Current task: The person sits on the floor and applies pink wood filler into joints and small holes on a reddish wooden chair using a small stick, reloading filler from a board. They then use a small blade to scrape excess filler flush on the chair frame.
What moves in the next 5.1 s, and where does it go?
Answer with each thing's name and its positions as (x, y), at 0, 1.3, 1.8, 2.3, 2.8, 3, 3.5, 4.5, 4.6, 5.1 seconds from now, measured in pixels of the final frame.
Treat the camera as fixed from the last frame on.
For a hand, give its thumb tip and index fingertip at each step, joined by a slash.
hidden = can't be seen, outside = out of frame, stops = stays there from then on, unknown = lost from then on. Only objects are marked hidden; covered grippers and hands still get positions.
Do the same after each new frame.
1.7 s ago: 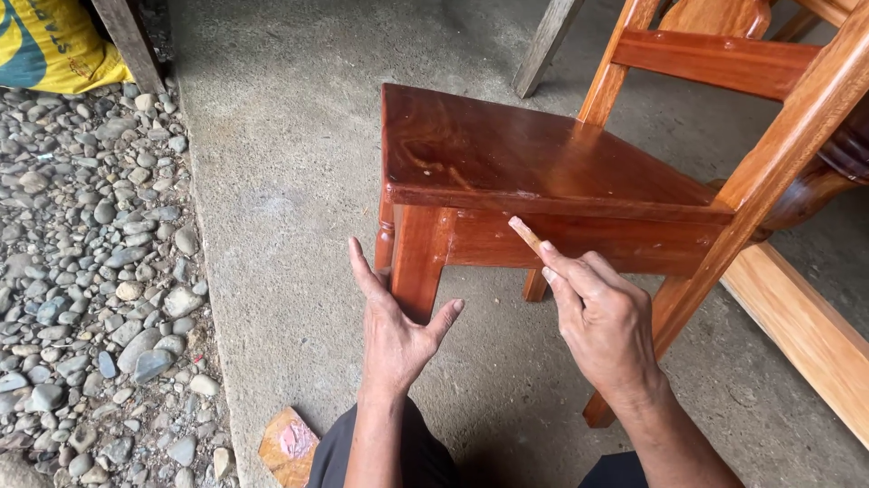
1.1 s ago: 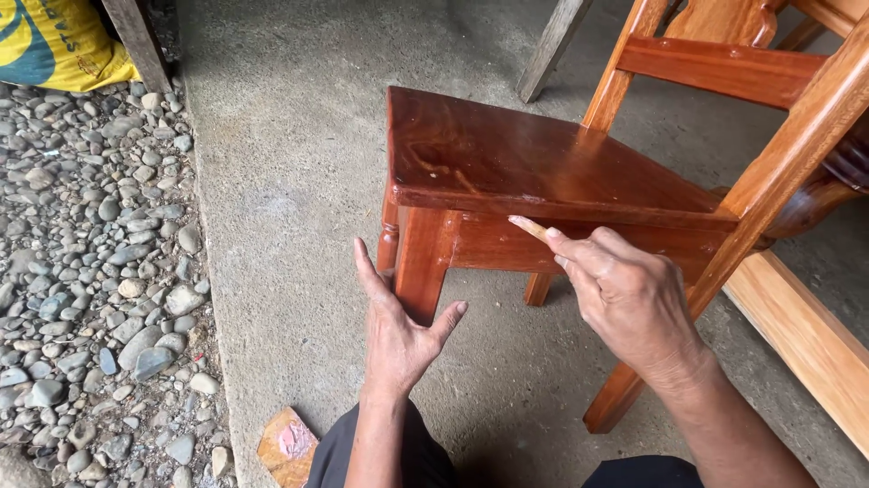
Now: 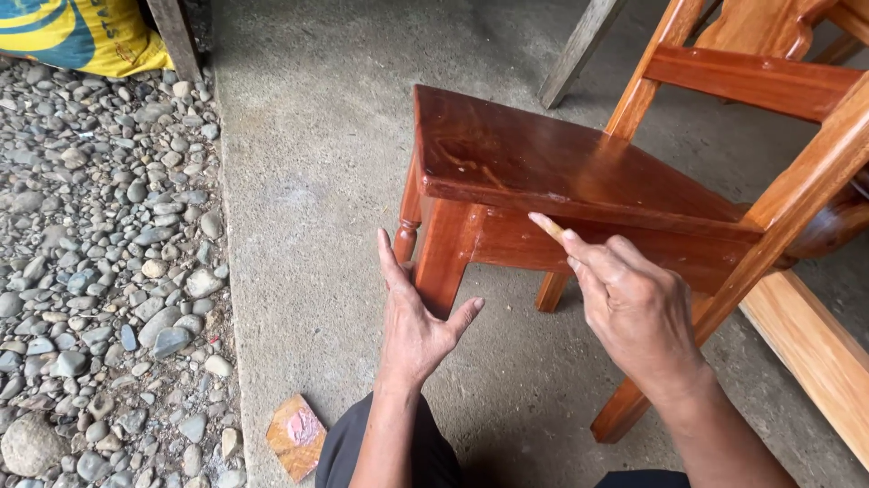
reddish wooden chair: (597, 190) (573, 171) (649, 167) (590, 147) (570, 150) (593, 145) (564, 155) (543, 156) (533, 160) (534, 156)
small wooden stick with pink tip: (558, 232) (575, 369) outside outside outside (409, 52) (288, 2) hidden hidden (645, 352)
left hand: (479, 302)/(370, 232) (453, 282)/(343, 248) (453, 281)/(345, 234) (440, 277)/(331, 225) (443, 281)/(334, 231) (441, 286)/(335, 237) (439, 280)/(333, 235) (359, 284)/(355, 291) (323, 265)/(348, 272) (408, 265)/(340, 248)
right hand: (574, 268)/(569, 242) (589, 383)/(580, 365) outside outside (358, 1)/(370, 1) (427, 57)/(427, 41) (310, 12)/outside (291, 276)/(274, 250) (374, 309)/(350, 279) (637, 372)/(645, 360)

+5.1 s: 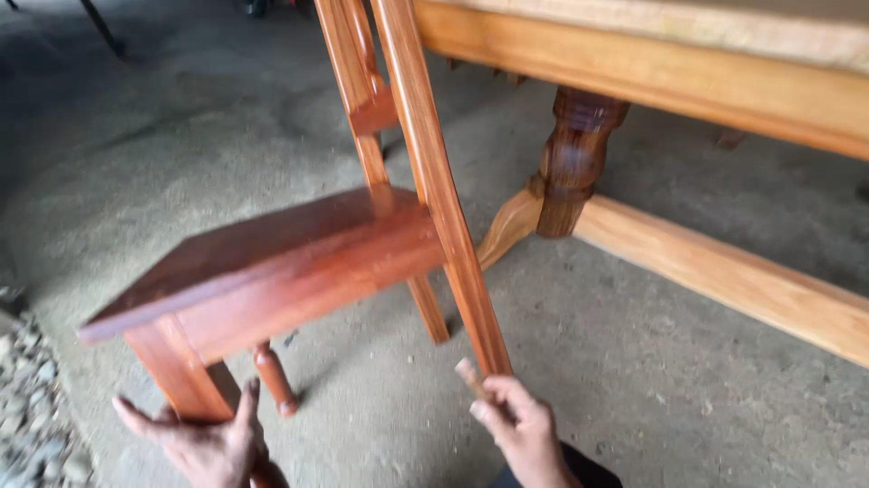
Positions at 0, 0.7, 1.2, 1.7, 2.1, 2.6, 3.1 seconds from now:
reddish wooden chair: (326, 251) (323, 269) (358, 275) (353, 274) (345, 274) (335, 296) (336, 304)
small wooden stick with pink tip: (479, 389) (574, 399) (576, 423) (559, 393) (550, 388) (533, 299) (521, 307)
left hand: (212, 398)/(142, 407) (240, 401)/(107, 413) (259, 386)/(118, 388) (271, 397)/(138, 402) (271, 410)/(139, 424) (221, 457)/(122, 466) (117, 480)/(180, 436)
right hand: (478, 411)/(482, 396) (563, 419)/(571, 403) (565, 438)/(577, 423) (547, 413)/(561, 399) (534, 403)/(539, 388) (523, 309)/(516, 309) (512, 316)/(504, 318)

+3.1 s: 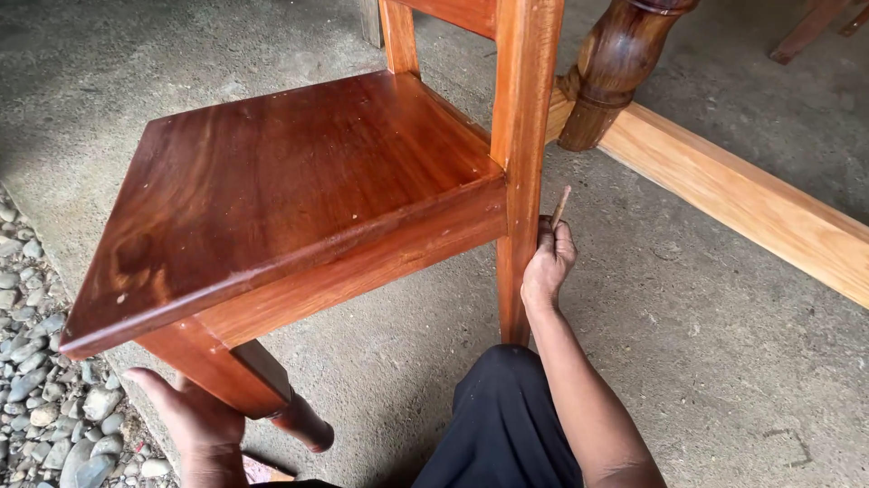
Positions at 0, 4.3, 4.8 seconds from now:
small wooden stick with pink tip: (558, 214) (536, 238) (530, 238)
right hand: (546, 224)/(537, 226) (530, 238)/(519, 238) (525, 241)/(516, 244)

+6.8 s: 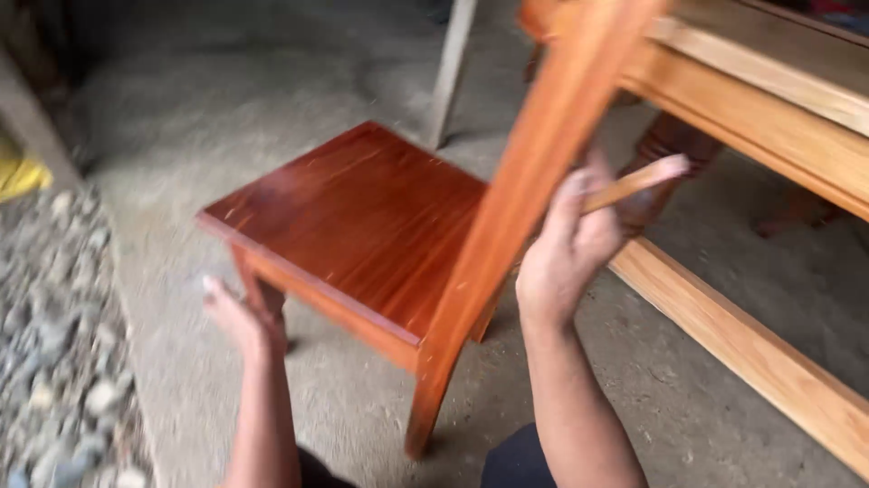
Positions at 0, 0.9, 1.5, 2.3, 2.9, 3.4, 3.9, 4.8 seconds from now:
reddish wooden chair: (407, 244) (370, 248) (356, 266) (366, 279) (366, 279) (366, 279) (366, 279) (367, 264)
small wooden stick with pink tip: (618, 191) (559, 149) (572, 194) (582, 332) (579, 310) (579, 311) (585, 309) (534, 201)
left hand: (204, 283)/(217, 278) (369, 320)/(210, 317) (224, 320)/(61, 313) outside outside unknown
right hand: (615, 168)/(589, 138) (550, 134)/(537, 146) (559, 185)/(548, 186) (575, 312)/(565, 330) (563, 303)/(556, 318) (560, 311)/(553, 326) (576, 320)/(560, 314) (557, 213)/(549, 199)

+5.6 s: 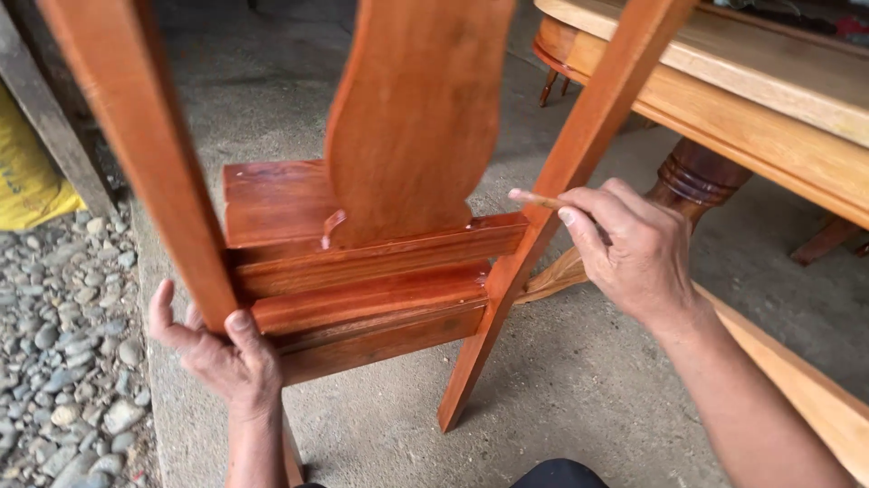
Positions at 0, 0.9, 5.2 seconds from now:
small wooden stick with pink tip: (550, 203) (506, 227) (526, 388)
left hand: (241, 310)/(172, 289) (254, 310)/(184, 298) (518, 420)/(514, 400)
right hand: (556, 220)/(560, 205) (524, 240)/(523, 226) (528, 401)/(542, 388)

